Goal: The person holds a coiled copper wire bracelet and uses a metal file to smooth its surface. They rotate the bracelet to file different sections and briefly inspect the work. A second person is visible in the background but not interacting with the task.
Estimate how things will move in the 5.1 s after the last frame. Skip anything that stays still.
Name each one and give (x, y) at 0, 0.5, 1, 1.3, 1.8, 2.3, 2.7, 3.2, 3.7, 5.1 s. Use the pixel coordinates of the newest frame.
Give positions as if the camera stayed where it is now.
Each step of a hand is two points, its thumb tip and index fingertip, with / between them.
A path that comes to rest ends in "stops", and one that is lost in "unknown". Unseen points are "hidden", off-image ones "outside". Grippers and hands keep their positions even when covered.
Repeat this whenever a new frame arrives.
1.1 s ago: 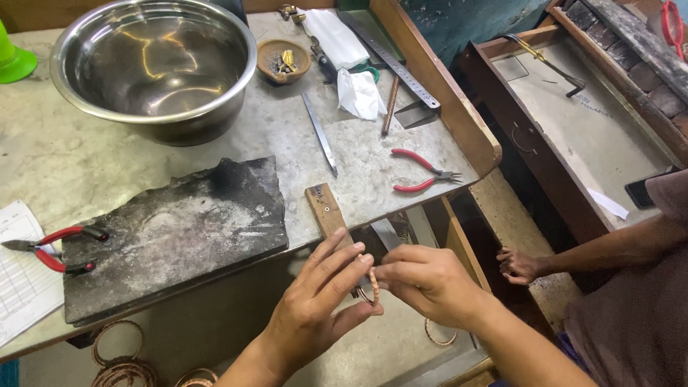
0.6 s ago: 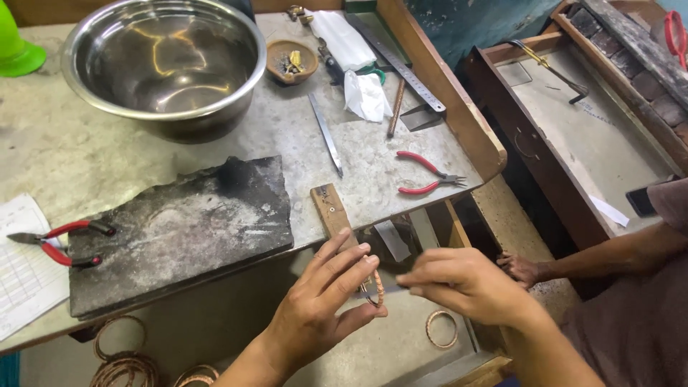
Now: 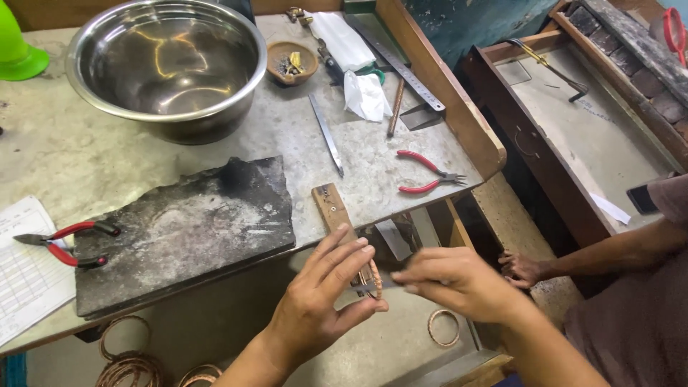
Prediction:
flat metal file: (387, 283) hidden hidden hidden (370, 279) (390, 288) (395, 289) (369, 278) (394, 295) (395, 291)
left hand: (386, 307)/(371, 253) (389, 309)/(375, 254) (386, 309)/(376, 258) (385, 304)/(385, 273) (387, 309)/(373, 257) stops
right hand: (404, 288)/(392, 277) (388, 276)/(380, 268) (383, 273)/(382, 261) (397, 286)/(389, 273) (390, 280)/(381, 268) (404, 291)/(394, 280) (407, 293)/(394, 285) (384, 280)/(378, 272) (403, 294)/(390, 284) (409, 293)/(395, 282)

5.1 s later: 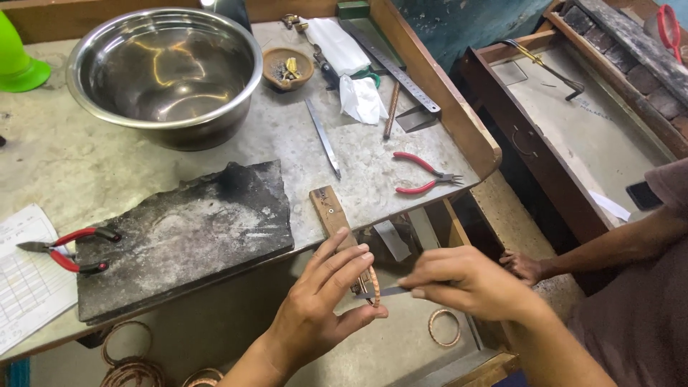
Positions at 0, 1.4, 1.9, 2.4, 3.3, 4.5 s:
flat metal file: (392, 290) (378, 280) (390, 285) (368, 278) (368, 275) hidden
right hand: (406, 292)/(392, 281) (395, 286)/(382, 275) (400, 289)/(389, 280) (385, 283)/(374, 275) (388, 280)/(379, 268) (386, 283)/(377, 269)

